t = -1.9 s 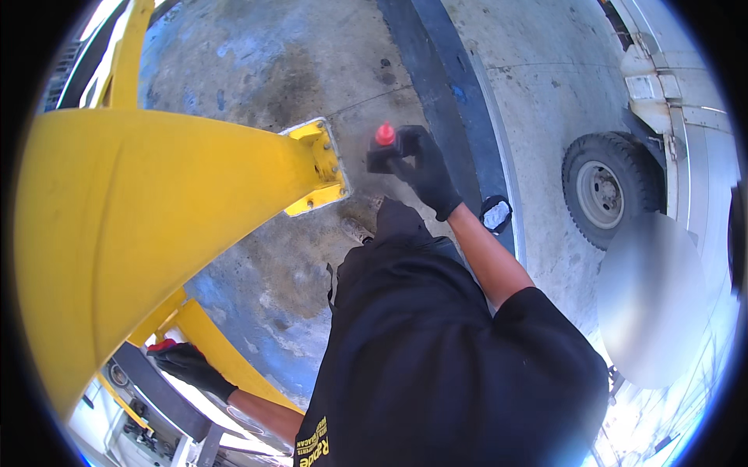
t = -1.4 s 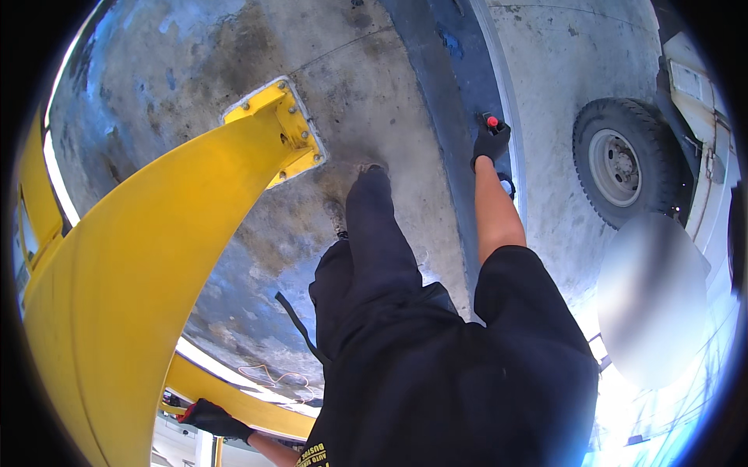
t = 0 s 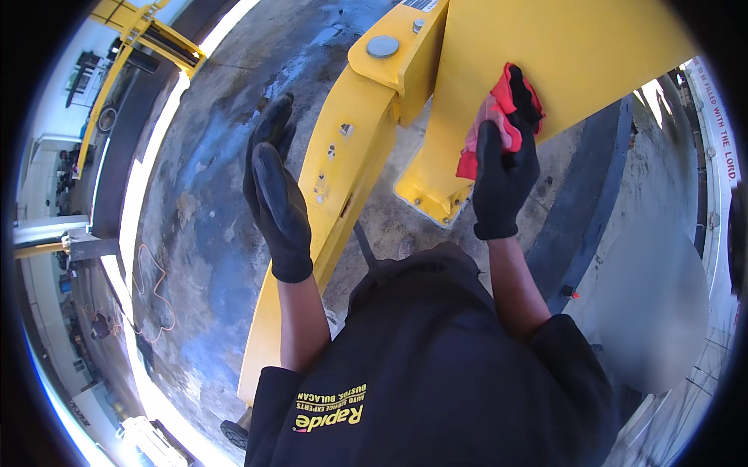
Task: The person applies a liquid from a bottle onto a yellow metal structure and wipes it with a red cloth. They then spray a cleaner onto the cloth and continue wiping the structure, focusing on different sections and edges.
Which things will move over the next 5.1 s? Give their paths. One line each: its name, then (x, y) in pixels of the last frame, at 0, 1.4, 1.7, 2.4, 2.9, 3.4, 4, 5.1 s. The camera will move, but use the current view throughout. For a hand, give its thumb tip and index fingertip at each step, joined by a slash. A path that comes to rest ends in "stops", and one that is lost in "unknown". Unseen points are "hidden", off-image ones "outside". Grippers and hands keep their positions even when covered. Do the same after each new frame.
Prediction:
red and black cloth: (505, 117) (427, 115) (418, 104) (405, 111) (425, 123) (422, 78) (431, 103) (379, 54)
left hand: (250, 143)/(278, 103) (461, 185)/(452, 180) (453, 171)/(439, 167) (450, 181)/(445, 178) (444, 191)/(431, 187) (410, 143)/(403, 149) (413, 129)/(407, 153) (233, 69)/(254, 44)
right hand: (482, 122)/(489, 104) (414, 116)/(418, 103) (407, 113)/(415, 97) (383, 133)/(388, 111) (406, 128)/(407, 121) (414, 84)/(421, 66) (422, 104)/(439, 77) (361, 104)/(362, 64)

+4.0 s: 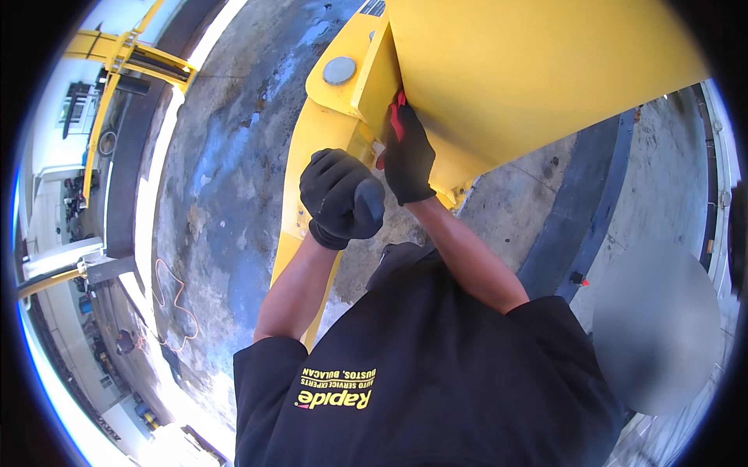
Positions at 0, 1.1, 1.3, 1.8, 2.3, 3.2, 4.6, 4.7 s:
red and black cloth: (396, 119) (324, 88) (337, 58) (326, 56) (290, 239) (342, 89) (263, 72) (342, 56)
left hand: (365, 172)/(366, 192) (181, 148)/(194, 116) (197, 113)/(223, 89) (190, 108)/(220, 87) (219, 149)/(263, 138) (336, 81)/(343, 74) (252, 68)/(267, 79) (336, 57)/(337, 71)
right hand: (388, 120)/(401, 89) (317, 143)/(309, 102) (317, 98)/(316, 66) (302, 88)/(307, 67) (309, 207)/(297, 188) (407, 167)/(389, 153) (463, 194)/(445, 175) (445, 201)/(426, 182)

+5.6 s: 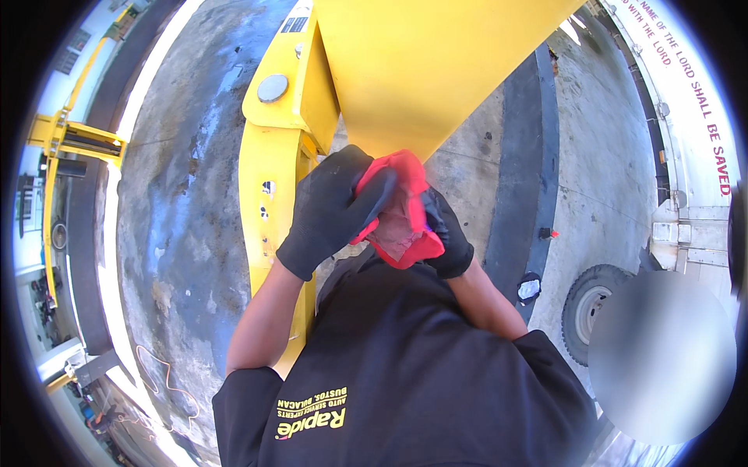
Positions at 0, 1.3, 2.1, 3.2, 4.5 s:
red and black cloth: (397, 210) (417, 115) (435, 108) (420, 169) (396, 182)
left hand: (390, 175)/(375, 178) (339, 158)/(347, 163) (367, 147)/(367, 151) (416, 313)/(422, 313) (368, 210)/(369, 194)
right hand: (404, 188)/(379, 170) (403, 132)/(383, 120) (427, 127)/(407, 115) (404, 167)/(418, 153) (393, 181)/(402, 176)

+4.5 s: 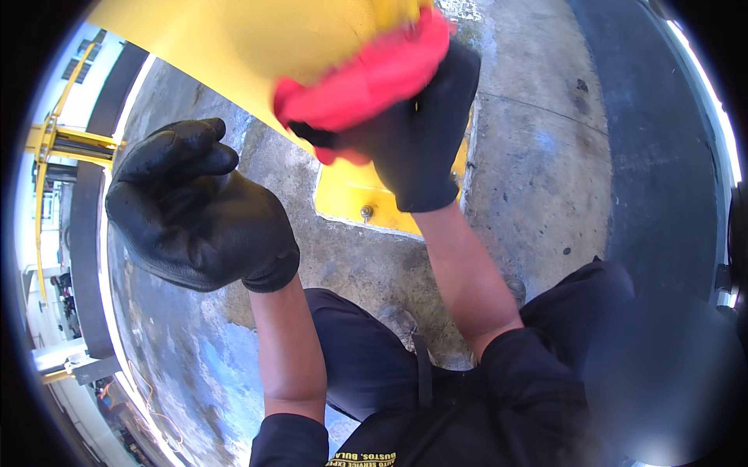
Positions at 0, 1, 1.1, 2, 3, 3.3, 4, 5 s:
red and black cloth: (365, 84) (341, 11) (366, 52) (375, 45) (399, 61) (440, 115) (435, 79) (505, 102)
left hand: (126, 226)/(178, 137) (206, 208)/(216, 153) (218, 210)/(229, 148) (188, 244)/(185, 169) (218, 230)/(261, 161) (225, 225)/(262, 174) (192, 235)/(238, 219) (238, 181)/(272, 164)
right hand: (349, 83)/(390, 52) (325, 32)/outside (370, 53)/(394, 2) (352, 44)/(375, 3) (411, 48)/(410, 46) (437, 91)/(428, 101) (425, 77)/(428, 79) (473, 89)/(481, 93)

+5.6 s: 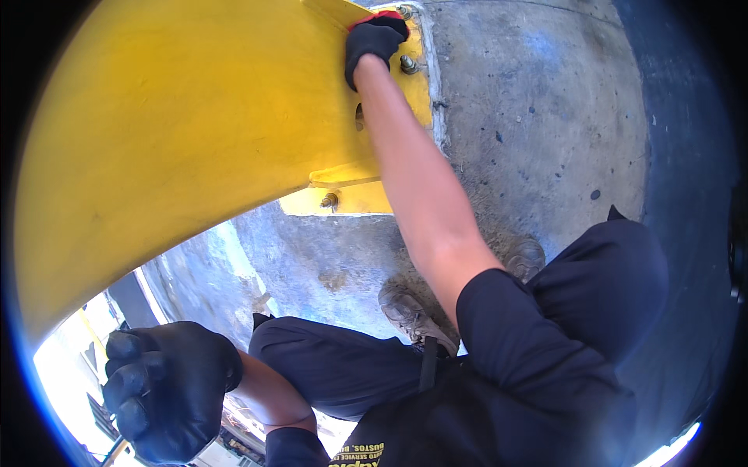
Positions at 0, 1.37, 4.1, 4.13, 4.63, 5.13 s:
red and black cloth: (381, 23) (361, 116) (237, 184) (265, 189) (212, 174) (126, 292)
left hand: (139, 428)/(131, 413) (158, 449)/(135, 428) (114, 248)/(116, 239) (112, 251)/(114, 242) (119, 256)/(112, 234) (113, 279)/(104, 259)
right hand: (349, 31)/(352, 25) (332, 110)/(332, 117) (246, 182)/(217, 187) (270, 186)/(245, 187) (215, 200)/(191, 202) (84, 266)/(54, 294)

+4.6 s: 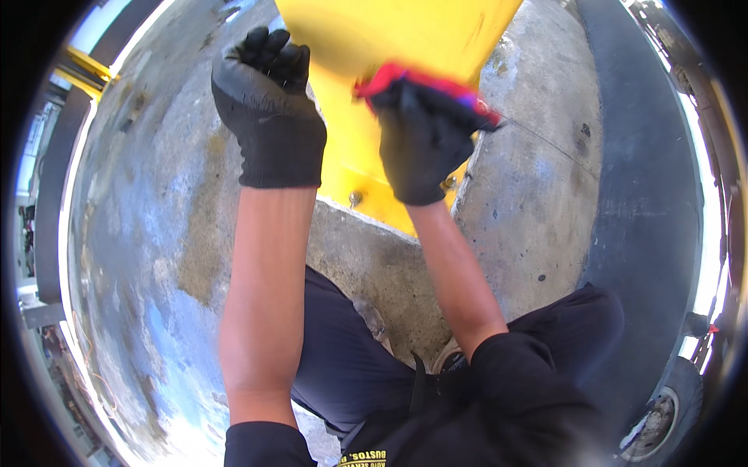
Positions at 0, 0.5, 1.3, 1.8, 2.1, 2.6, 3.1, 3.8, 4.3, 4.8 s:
red and black cloth: (427, 96) (425, 67) (423, 141) (435, 12) (428, 112) (412, 133) (392, 145) (351, 41) (455, 65) (438, 119)
left hand: (239, 50)/(260, 31) (200, 58)/(225, 33) (181, 49)/(208, 19) (164, 73)/(187, 41) (165, 55)/(192, 16) (179, 54)/(207, 17) (158, 57)/(200, 15) (167, 66)/(187, 36) (175, 46)/(195, 23) (151, 57)/(174, 28)
right hand: (383, 109)/(391, 92) (437, 19)/outside (415, 138)/(414, 135) outside (406, 123)/(409, 119) (381, 136)/(387, 122) (372, 139)/(378, 126) (367, 29)/(374, 12) (466, 65)/(493, 64) (435, 116)/(453, 122)

